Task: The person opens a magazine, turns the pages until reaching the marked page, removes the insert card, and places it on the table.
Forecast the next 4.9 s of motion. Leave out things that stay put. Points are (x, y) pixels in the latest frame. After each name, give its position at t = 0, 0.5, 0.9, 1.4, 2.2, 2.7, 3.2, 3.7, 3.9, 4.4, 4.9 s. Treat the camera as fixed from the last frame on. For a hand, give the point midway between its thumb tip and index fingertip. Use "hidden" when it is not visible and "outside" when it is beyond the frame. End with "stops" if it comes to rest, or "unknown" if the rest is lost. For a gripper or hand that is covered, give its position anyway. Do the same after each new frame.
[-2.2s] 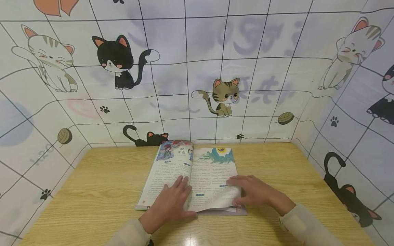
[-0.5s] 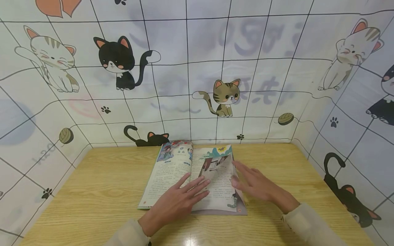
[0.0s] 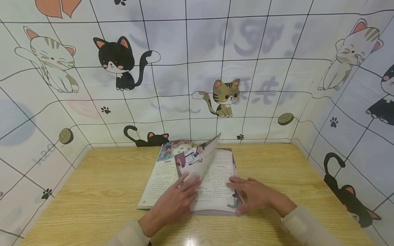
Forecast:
left hand: (195, 199) (191, 198) (194, 196) (194, 196) (198, 200) (198, 201) (199, 195) (205, 200) (205, 201) (198, 200) (193, 199)

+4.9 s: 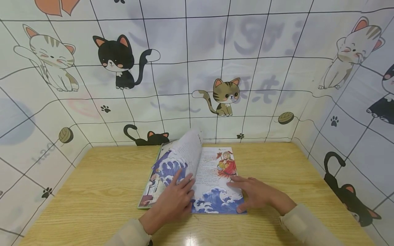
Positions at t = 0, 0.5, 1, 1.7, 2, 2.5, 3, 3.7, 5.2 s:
left hand: (193, 198) (194, 196) (194, 196) (197, 202) (197, 201) (205, 197) (204, 197) (194, 198) (193, 198)
right hand: (235, 197) (235, 198) (235, 197) (233, 192) (231, 185) (230, 174) (235, 167) (233, 197) (233, 196)

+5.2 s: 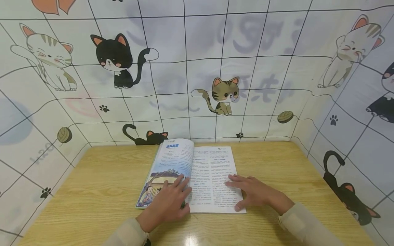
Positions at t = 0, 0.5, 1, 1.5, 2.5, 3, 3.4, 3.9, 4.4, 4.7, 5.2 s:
left hand: (192, 197) (192, 197) (197, 201) (197, 195) (202, 195) (194, 194) stops
right hand: (233, 196) (233, 195) (229, 184) (227, 176) (231, 178) (234, 195) stops

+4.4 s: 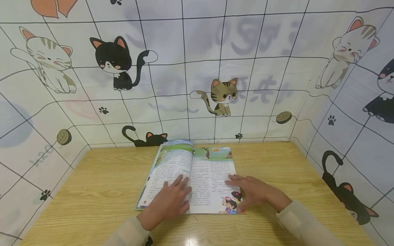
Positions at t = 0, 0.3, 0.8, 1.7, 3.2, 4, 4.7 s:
left hand: (192, 195) (191, 195) (191, 196) (196, 201) (199, 194) (191, 197) (192, 195)
right hand: (234, 196) (234, 196) (232, 195) (227, 182) (232, 192) stops

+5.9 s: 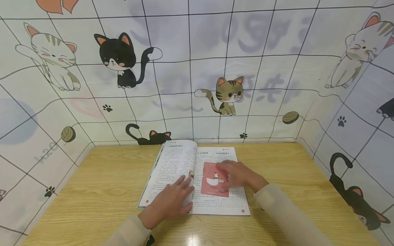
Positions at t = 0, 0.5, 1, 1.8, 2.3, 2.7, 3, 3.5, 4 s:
pink insert card: (215, 180) (215, 179) (216, 179) (219, 178) (233, 173) (256, 171) (270, 178) (274, 186) (272, 185)
right hand: (219, 177) (219, 177) (221, 174) (231, 167) (245, 160) (266, 156) (278, 162) (281, 172) (276, 175)

